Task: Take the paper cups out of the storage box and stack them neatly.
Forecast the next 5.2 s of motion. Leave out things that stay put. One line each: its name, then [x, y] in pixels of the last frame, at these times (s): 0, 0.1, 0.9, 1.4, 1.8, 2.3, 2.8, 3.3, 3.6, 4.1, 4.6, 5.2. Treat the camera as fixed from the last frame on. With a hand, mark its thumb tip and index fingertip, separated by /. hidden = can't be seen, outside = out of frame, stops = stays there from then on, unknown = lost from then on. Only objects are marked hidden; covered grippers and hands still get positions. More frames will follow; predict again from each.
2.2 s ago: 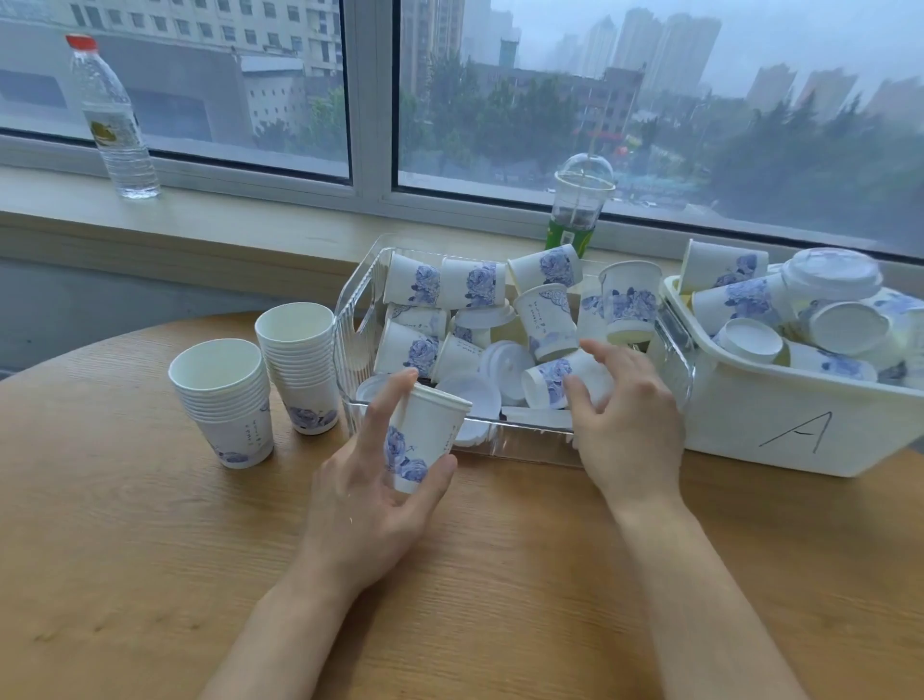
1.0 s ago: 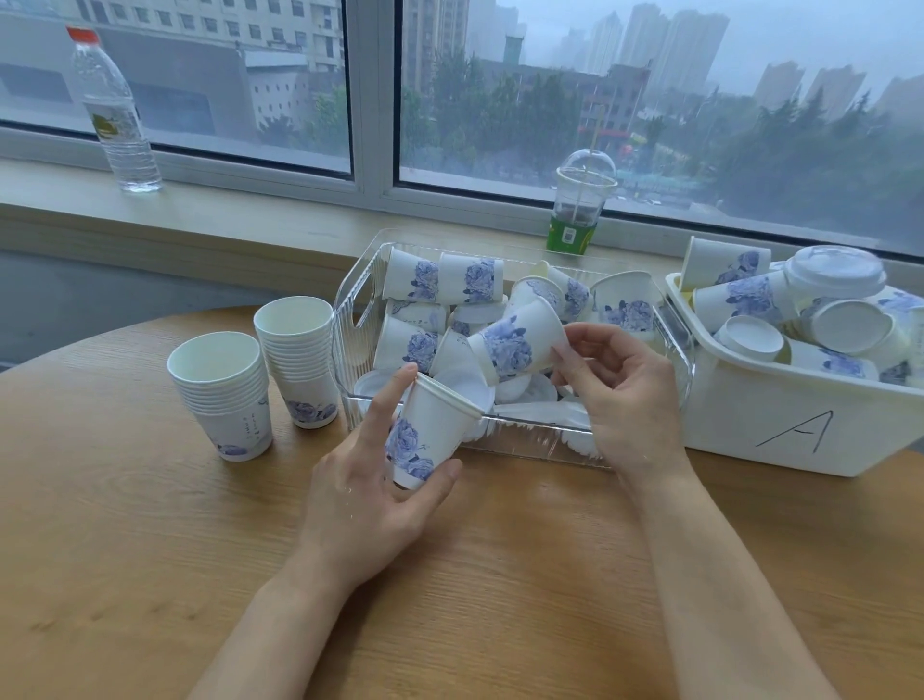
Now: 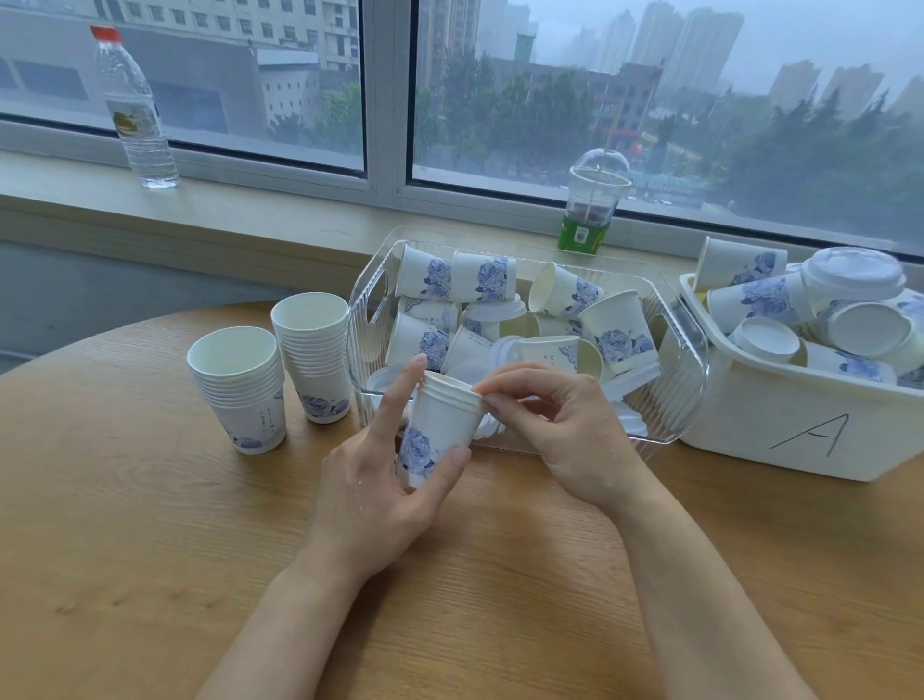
blue-flowered paper cup: [549, 355] [549, 355] [558, 364] [495, 350] [465, 380] [453, 384] hidden hidden hidden hidden hidden hidden
blue-flowered paper cup: [619, 331] [619, 331] [619, 331] [619, 331] [619, 331] [619, 331] [619, 331] [613, 323] [609, 305] [491, 347] [462, 364] [432, 379]
left hand: [457, 451]/[414, 357] [459, 454]/[420, 359] [468, 466]/[427, 367] [470, 465]/[431, 367] [466, 461]/[426, 365] [461, 456]/[417, 353] [459, 449]/[415, 367] [457, 451]/[407, 361] [456, 453]/[406, 362] [471, 468]/[420, 368] [462, 460]/[411, 356] [458, 452]/[387, 340]
right hand: [490, 398]/[478, 394] [487, 402]/[476, 397] [571, 371]/[561, 352] [544, 353]/[537, 341] [504, 381]/[491, 374] [492, 401]/[476, 396] [535, 361]/[541, 332] [587, 329]/[620, 270] [582, 315]/[622, 253] [505, 354]/[530, 315] [471, 385]/[484, 331] [467, 385]/[453, 354]

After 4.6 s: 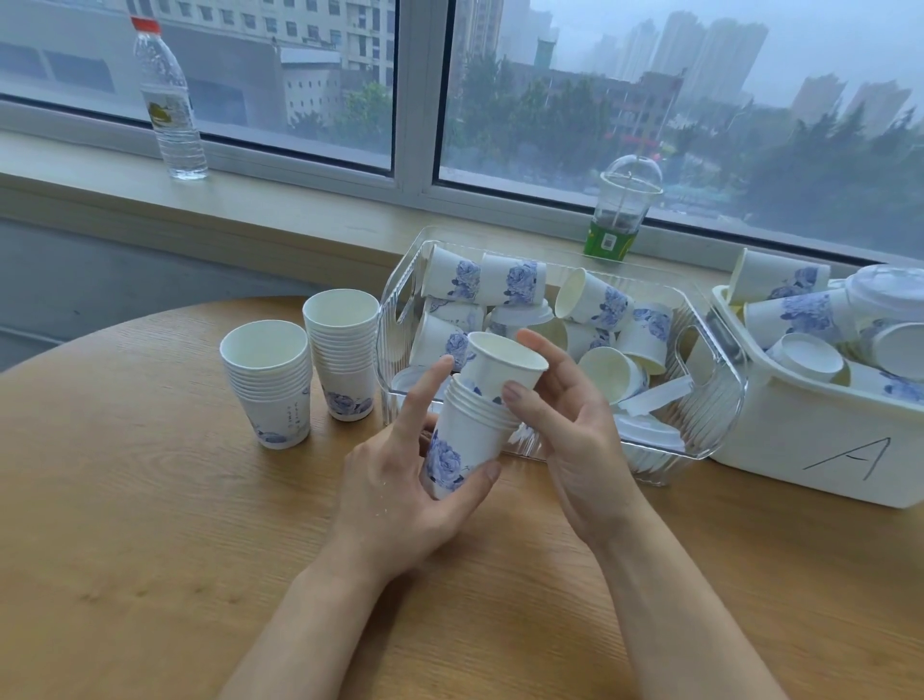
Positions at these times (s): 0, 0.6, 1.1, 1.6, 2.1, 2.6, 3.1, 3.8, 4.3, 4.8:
stack of blue-flowered paper cups: [466, 437] [462, 425] [442, 415] [440, 411] [463, 425] [522, 475] [519, 473] [511, 444] [509, 447] [469, 417]
blue-flowered paper cup: [501, 368] [470, 382] hidden hidden hidden hidden hidden hidden hidden hidden
blue-flowered paper cup: [513, 281] [513, 281] [513, 281] [509, 280] [559, 286] [619, 417] [583, 406] [540, 399] [528, 408] hidden
left hand: [493, 466]/[445, 357] [490, 458]/[423, 340] [473, 435]/[412, 361] [471, 435]/[400, 345] [484, 458]/[429, 356] [528, 521]/[525, 406] [530, 515]/[520, 406] [530, 487]/[498, 383] [531, 495]/[484, 369] [503, 451]/[429, 347]
right hand: [506, 390]/[518, 335] [502, 390]/[487, 357] [485, 346]/[492, 317] [507, 307]/[507, 245] [545, 309]/[579, 260] [616, 448]/[632, 408] [579, 444]/[616, 390] [571, 453]/[564, 403] [562, 449]/[557, 406] [575, 347]/[600, 301]

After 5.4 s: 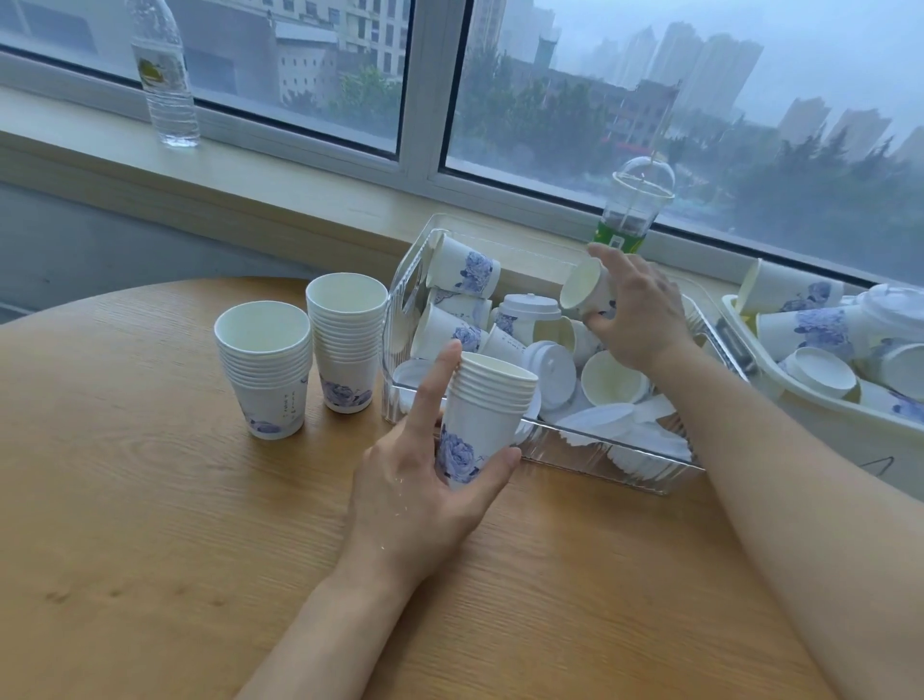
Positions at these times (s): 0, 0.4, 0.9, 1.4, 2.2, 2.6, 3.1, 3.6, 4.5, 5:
stack of blue-flowered paper cups: [482, 417] [486, 420] [486, 421] [485, 413] [439, 399] [447, 401] [488, 424] [542, 471] [532, 443] [534, 457]
blue-flowered paper cup: [591, 290] [555, 296] [523, 346] [507, 354] hidden hidden hidden hidden hidden hidden
blue-flowered paper cup: [463, 270] [463, 270] [463, 270] [463, 270] [463, 270] [457, 276] [633, 299] [659, 423] [573, 408] [559, 415]
left hand: [514, 460]/[451, 343] [517, 465]/[462, 347] [516, 461]/[464, 350] [514, 458]/[460, 346] [478, 427]/[395, 328] [487, 429]/[403, 329] [514, 470]/[471, 361] [534, 520]/[539, 414] [541, 498]/[518, 395] [554, 510]/[509, 373]
right hand: [585, 311]/[593, 247] [574, 305]/[585, 255] [520, 385]/[526, 330] [532, 346]/[502, 350] [469, 281]/[484, 233] [455, 302]/[471, 253] [605, 333]/[622, 307] [629, 451]/[647, 418] [572, 471]/[600, 397] [551, 486]/[583, 402]

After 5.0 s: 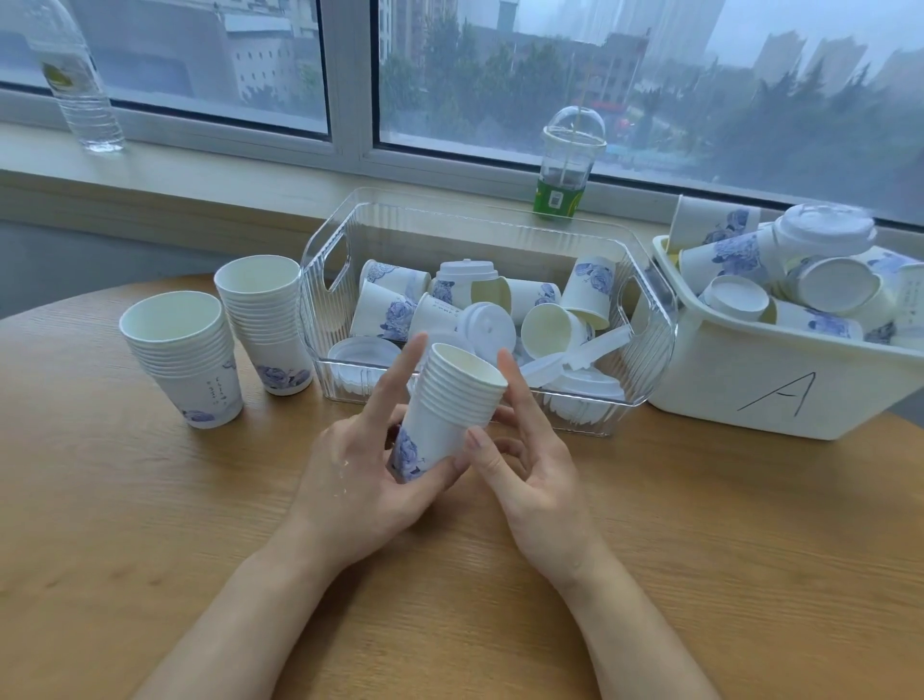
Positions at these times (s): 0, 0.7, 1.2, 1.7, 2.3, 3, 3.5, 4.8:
stack of blue-flowered paper cups: [446, 410] [373, 373] [351, 367] [368, 370] [426, 393] [443, 413] [453, 396] [296, 362]
blue-flowered paper cup: [433, 316] [433, 316] [430, 308] [453, 288] [561, 357] [513, 372] [496, 367] hidden
left hand: [469, 458]/[415, 332] [405, 400]/[327, 310] [384, 392]/[310, 310] [402, 405]/[335, 310] [434, 437]/[408, 342] [445, 453]/[437, 361] [450, 452]/[433, 353] [341, 385]/[252, 317]
right hand: [465, 435]/[497, 352] [465, 305]/[476, 268] [415, 320]/[407, 280] [444, 317]/[453, 248] [550, 381]/[584, 336] [503, 407]/[524, 356] [495, 403]/[504, 359] [446, 435]/[477, 362]

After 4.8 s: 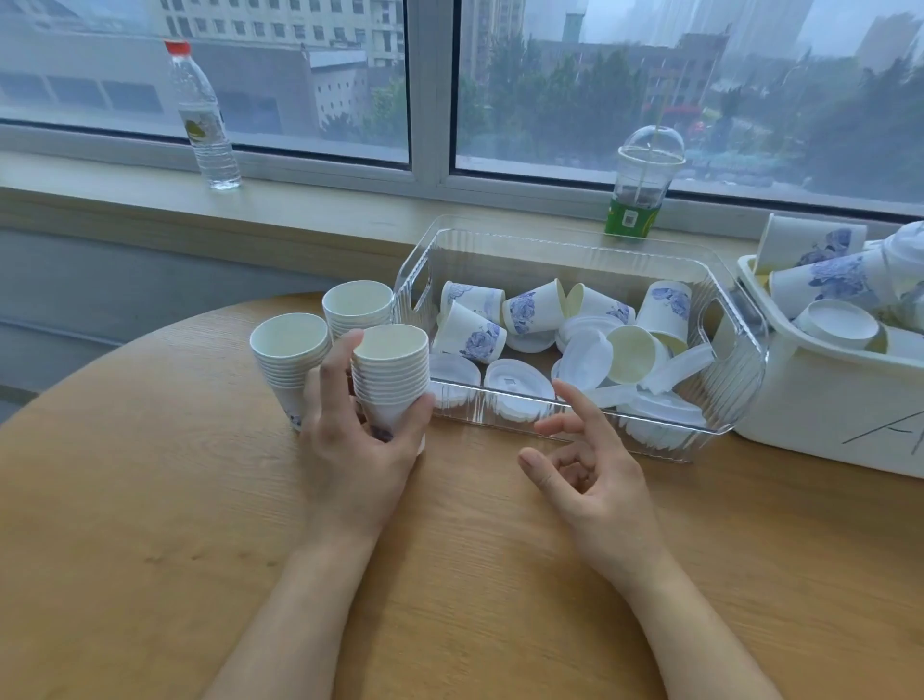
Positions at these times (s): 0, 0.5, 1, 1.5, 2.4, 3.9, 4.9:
stack of blue-flowered paper cups: [390, 378] [361, 375] [338, 373] [337, 372] [337, 382] stops
blue-flowered paper cup: [471, 333] [471, 333] [471, 333] [471, 333] [471, 333] [446, 391] [451, 400]
left hand: [428, 401]/[355, 338] [394, 399]/[317, 333] [365, 399]/[288, 340] [369, 393]/[283, 337] [468, 412]/[434, 357] [456, 382]/[400, 330] [466, 386]/[416, 342]
right hand: [525, 453]/[554, 384] [555, 442]/[560, 398] [546, 448]/[552, 397] [546, 449]/[551, 397] [546, 390]/[557, 352] [465, 422]/[470, 380] [477, 319]/[468, 271]

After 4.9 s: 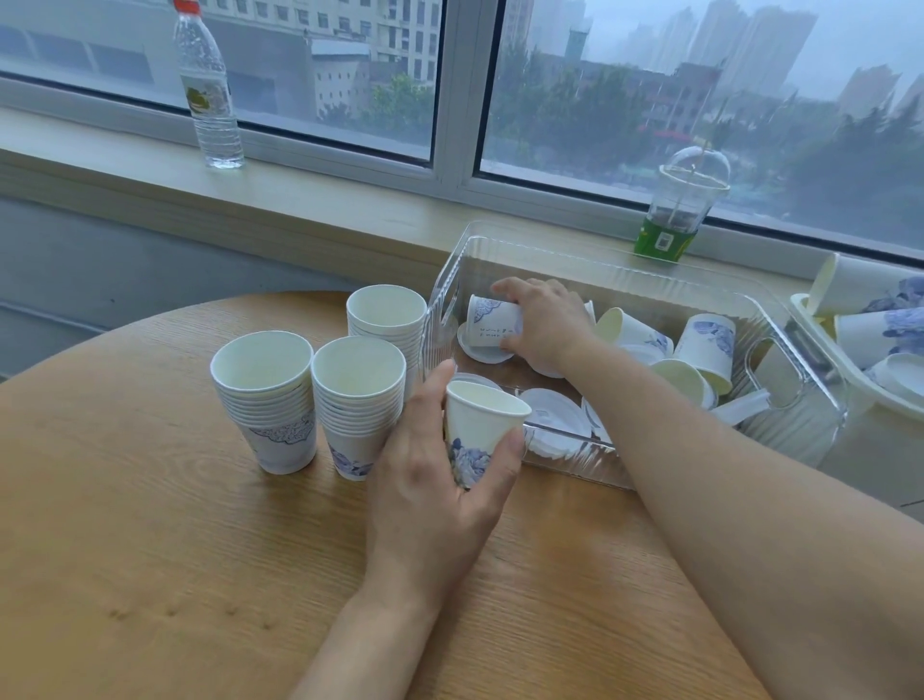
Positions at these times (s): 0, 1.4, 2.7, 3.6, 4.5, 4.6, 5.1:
blue-flowered paper cup: [479, 430] [494, 443] [494, 435] [518, 457] [533, 475] [529, 471] [516, 453]
blue-flowered paper cup: [495, 322] [511, 389] [508, 400] [556, 436] hidden hidden hidden
blue-flowered paper cup: [570, 334] [570, 334] [564, 332] [578, 424] [568, 450] [564, 445] [549, 419]
left hand: [516, 426]/[452, 365] [528, 435]/[454, 346] [530, 439]/[471, 367] [557, 483]/[521, 396] [576, 493]/[547, 402] [572, 488]/[544, 404] [556, 470]/[512, 384]
right hand: [502, 336]/[495, 283] [541, 423]/[536, 368] [591, 320]/[588, 293] [632, 464]/[624, 448] [603, 475]/[597, 457] [603, 473]/[596, 452] [682, 373]/[671, 374]

